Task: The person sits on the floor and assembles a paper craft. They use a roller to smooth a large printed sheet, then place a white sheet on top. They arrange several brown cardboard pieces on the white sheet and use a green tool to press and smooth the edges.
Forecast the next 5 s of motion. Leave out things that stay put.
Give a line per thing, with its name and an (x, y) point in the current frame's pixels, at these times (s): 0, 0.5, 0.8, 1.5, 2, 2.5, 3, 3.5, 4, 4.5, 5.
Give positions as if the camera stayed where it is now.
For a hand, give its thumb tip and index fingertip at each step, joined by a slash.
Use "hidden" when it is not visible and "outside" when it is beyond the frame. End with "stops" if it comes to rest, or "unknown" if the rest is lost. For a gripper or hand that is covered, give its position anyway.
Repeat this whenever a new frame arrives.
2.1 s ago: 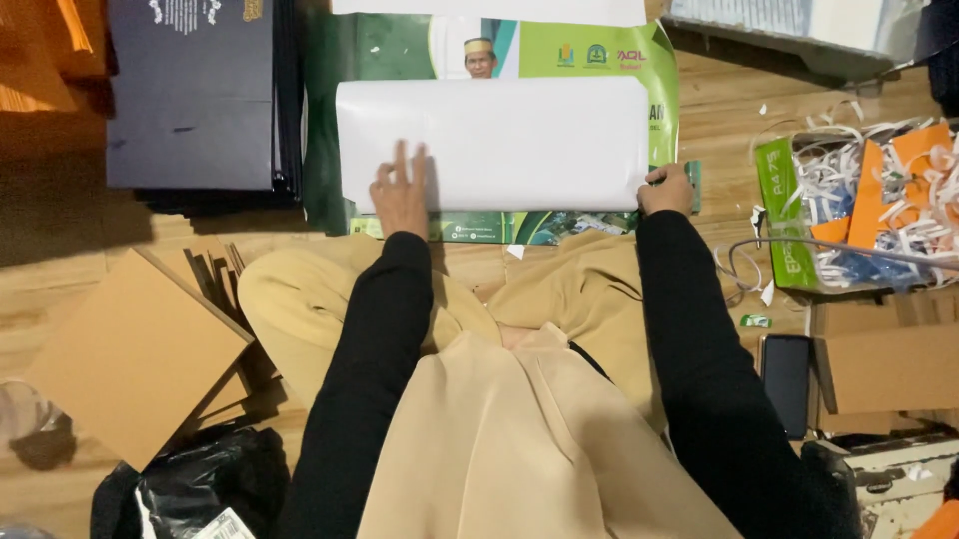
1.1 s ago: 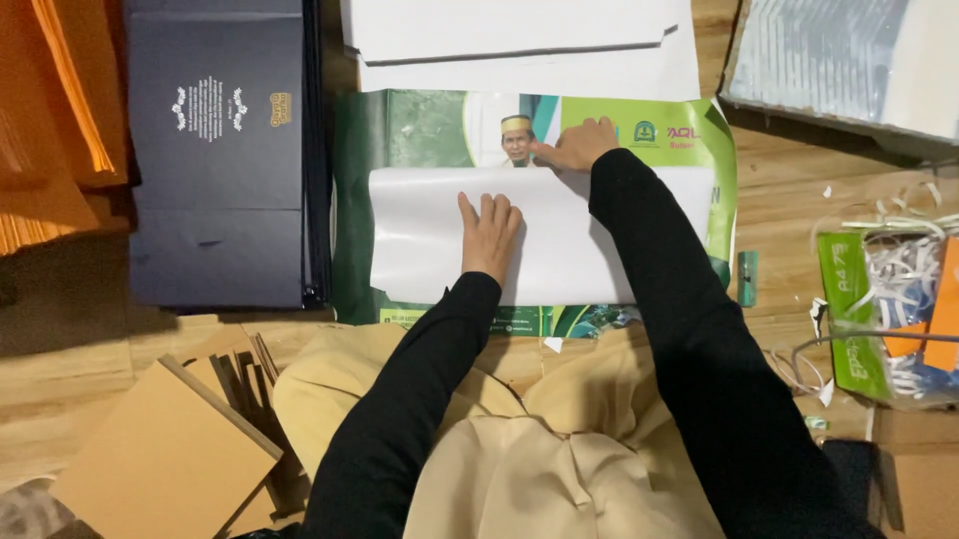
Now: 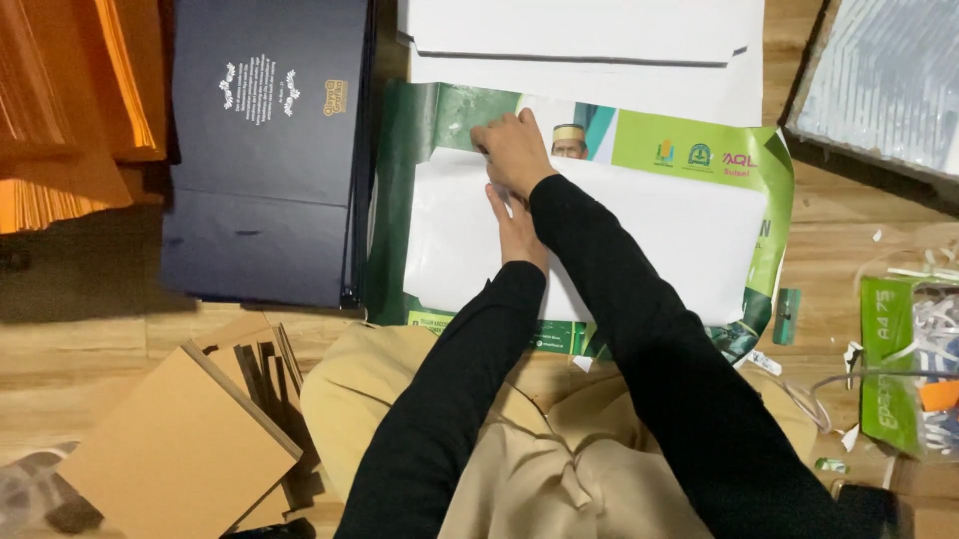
white paper sheet: (584, 240) (570, 241) (555, 244) (540, 226) (555, 215) (557, 213) (564, 215) (571, 222) (566, 211) stops
left hand: (527, 240)/(536, 204) (537, 248)/(547, 197) (538, 251)/(562, 208) (539, 245)/(589, 220) (539, 260)/(556, 254) (507, 321)/(512, 292) (527, 344)/(529, 319) (560, 385)/(548, 372) (541, 378)/(526, 335) (554, 393)/(532, 342) (574, 386)/(546, 334)
right hand: (496, 161)/(486, 151) (717, 159)/(715, 151) (736, 248)/(723, 231) (713, 208)/(696, 190) (712, 333)/(689, 319) (700, 338)/(684, 312) (713, 333)/(714, 306) (709, 363)/(719, 324) (684, 360)/(677, 344) (663, 351)/(673, 316) (655, 334)/(677, 294)

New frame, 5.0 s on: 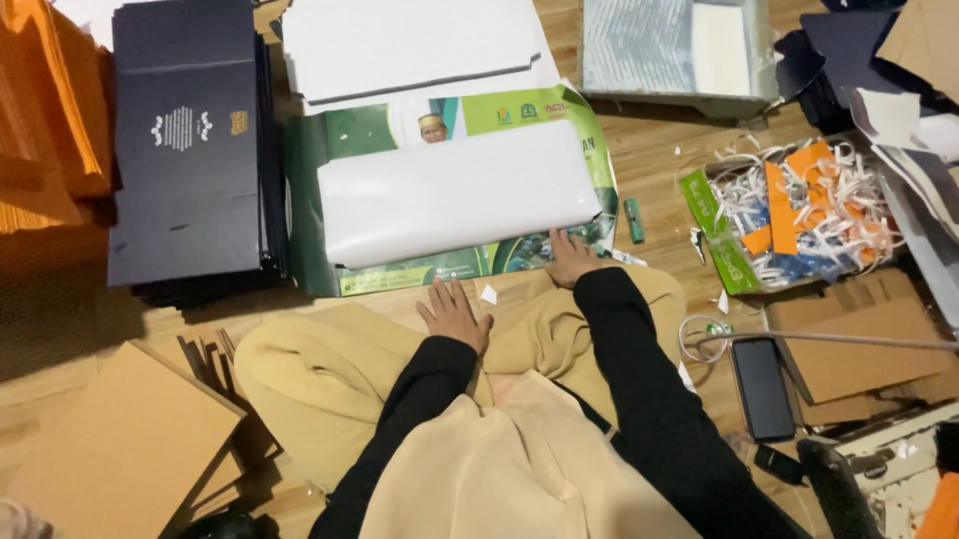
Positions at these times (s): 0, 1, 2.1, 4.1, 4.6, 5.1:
left hand: (490, 314)/(455, 277) (468, 293)/(450, 276) (212, 368)/(120, 365) (323, 260)/(289, 222) (363, 256)/(336, 228) (363, 244)/(345, 220)
right hand: (548, 260)/(555, 227) (648, 184)/(697, 170) (594, 209)/(599, 187) unknown

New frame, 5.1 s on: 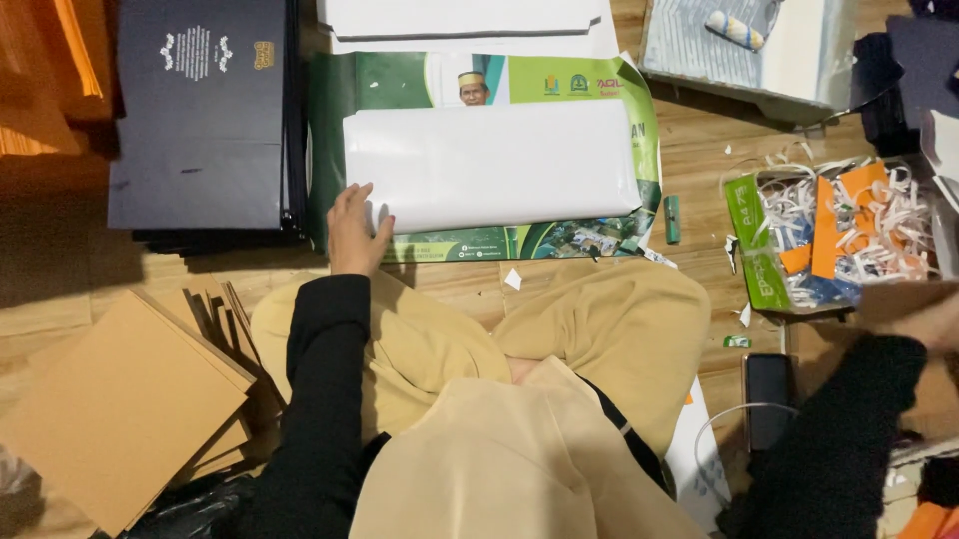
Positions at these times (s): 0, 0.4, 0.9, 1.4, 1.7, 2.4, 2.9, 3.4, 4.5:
narrow brown cardboard piece: hidden (500, 200) (445, 214) (445, 153) (410, 161) (402, 172) stops
left hand: (388, 217)/(371, 188) (412, 229)/(416, 214) (413, 218)/(406, 221) (361, 179)/(358, 161) (357, 186)/(357, 168) (358, 214)/(357, 181) (362, 208)/(350, 181) (358, 214)/(346, 201) (371, 238)/(354, 238)
right hand: (958, 260)/(954, 268) (542, 200)/(510, 194) (474, 219)/(477, 213) (473, 156)/(479, 140) (439, 160)/(442, 144) (425, 166)/(434, 152) stops

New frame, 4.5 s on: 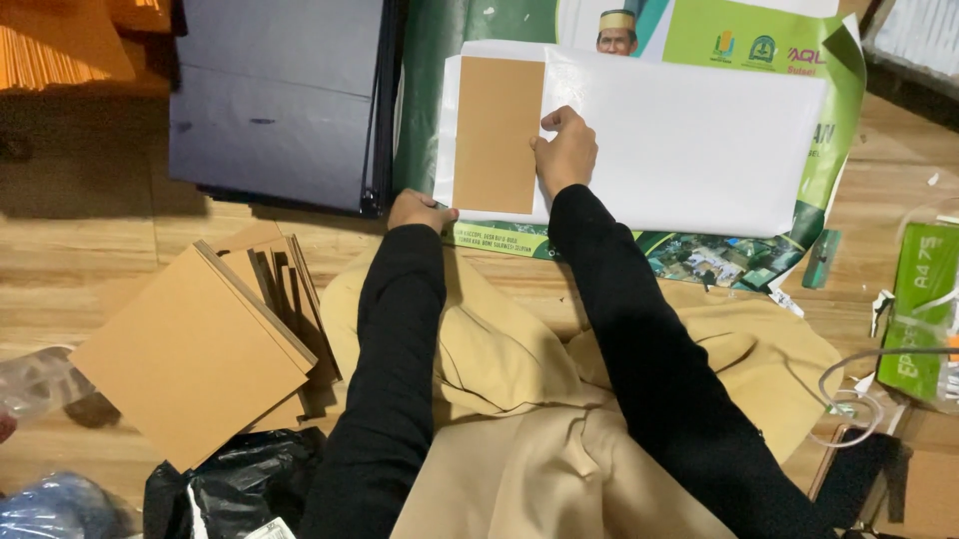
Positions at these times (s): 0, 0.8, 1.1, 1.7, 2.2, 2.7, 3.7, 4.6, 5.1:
left hand: (453, 215)/(434, 209) (452, 212)/(435, 208) (450, 207)/(437, 207) (452, 208)/(438, 211) (451, 207)/(438, 210) (450, 205)/(441, 212) (446, 204)/(412, 183) (482, 174)/(487, 155) (475, 188)/(489, 139)
right hand: (538, 142)/(547, 126) (541, 140)/(547, 126) (539, 141)/(545, 126) (539, 142)/(545, 129) (541, 143)/(546, 127) (541, 142)/(545, 126) (539, 143)/(545, 126) (547, 136)/(546, 122) (527, 160)/(523, 150)

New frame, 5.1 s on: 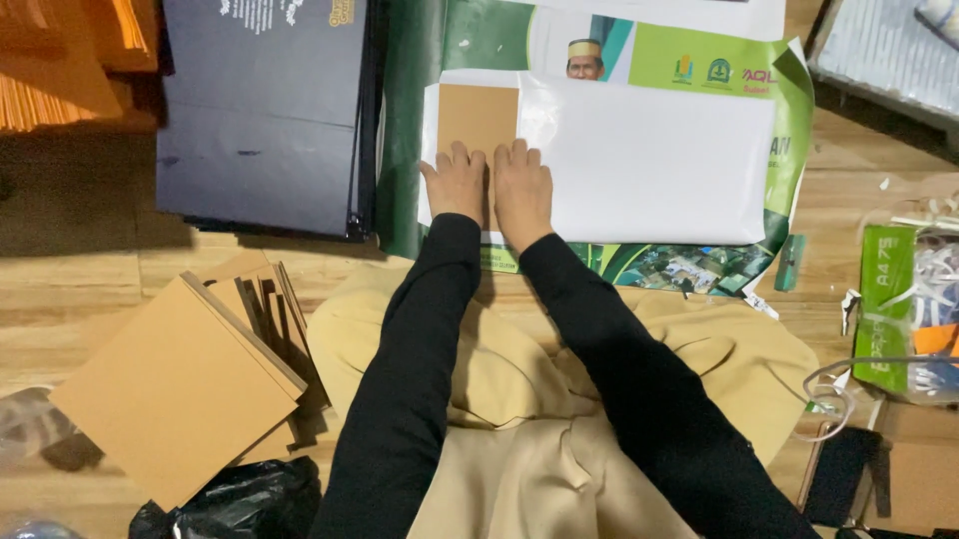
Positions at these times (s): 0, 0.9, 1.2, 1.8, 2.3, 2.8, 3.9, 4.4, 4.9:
white paper sheet: (596, 160) (596, 160) (597, 164) (598, 170) (610, 177) (608, 174) (643, 163) stops
narrow brown cardboard piece: (478, 154) (498, 162) stops
large brown cardboard piece: (172, 392) (172, 392) (172, 392) (172, 392) (172, 392) (172, 392) (437, 303) (570, 258) (631, 218)
left hand: (460, 208)/(471, 161) (471, 261)/(460, 227) (529, 286)/(542, 267) (545, 263)/(563, 246) (557, 259)/(570, 247) (350, 340)/(292, 324) unknown
right hand: (509, 179)/(504, 170) (787, 244)/(799, 233) (758, 244)/(768, 231) (723, 241)/(739, 242) (729, 259)/(766, 247) (754, 254)/(766, 244) (727, 276)/(718, 266) (734, 296)/(693, 272) (721, 268)/(724, 269)

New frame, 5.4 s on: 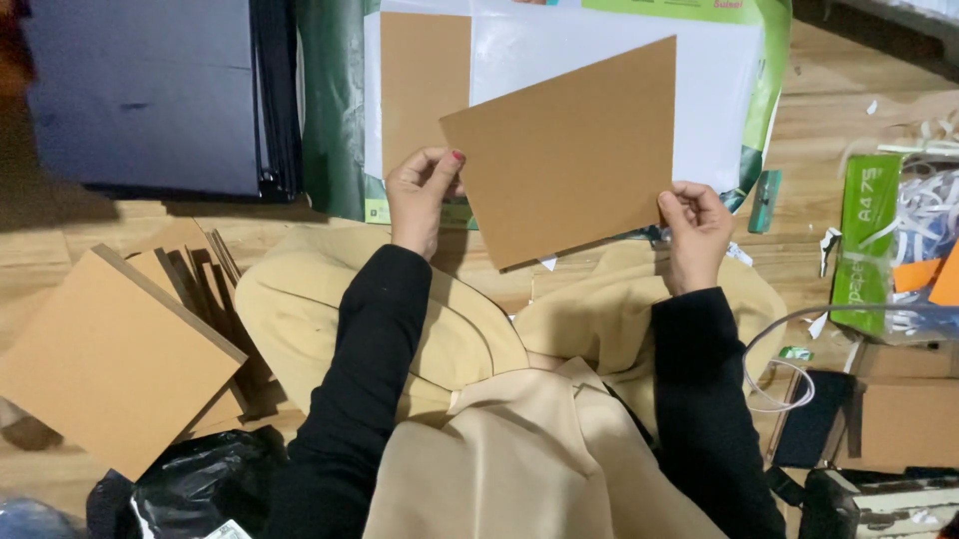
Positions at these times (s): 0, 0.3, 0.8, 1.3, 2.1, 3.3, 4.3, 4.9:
large brown cardboard piece: (569, 153) (546, 180) (598, 122) (566, 114) (563, 116) stops
left hand: (458, 152)/(457, 155) (447, 150)/(442, 149) (465, 118)/(457, 82) (475, 148)/(478, 96) (477, 151)/(480, 97) (481, 153)/(483, 98) (476, 171)/(466, 83) (473, 189)/(457, 110)
right hand: (666, 194)/(674, 186) (634, 213)/(642, 202) (681, 148)/(684, 144) (646, 136)/(654, 120) (625, 139)/(651, 116) stops

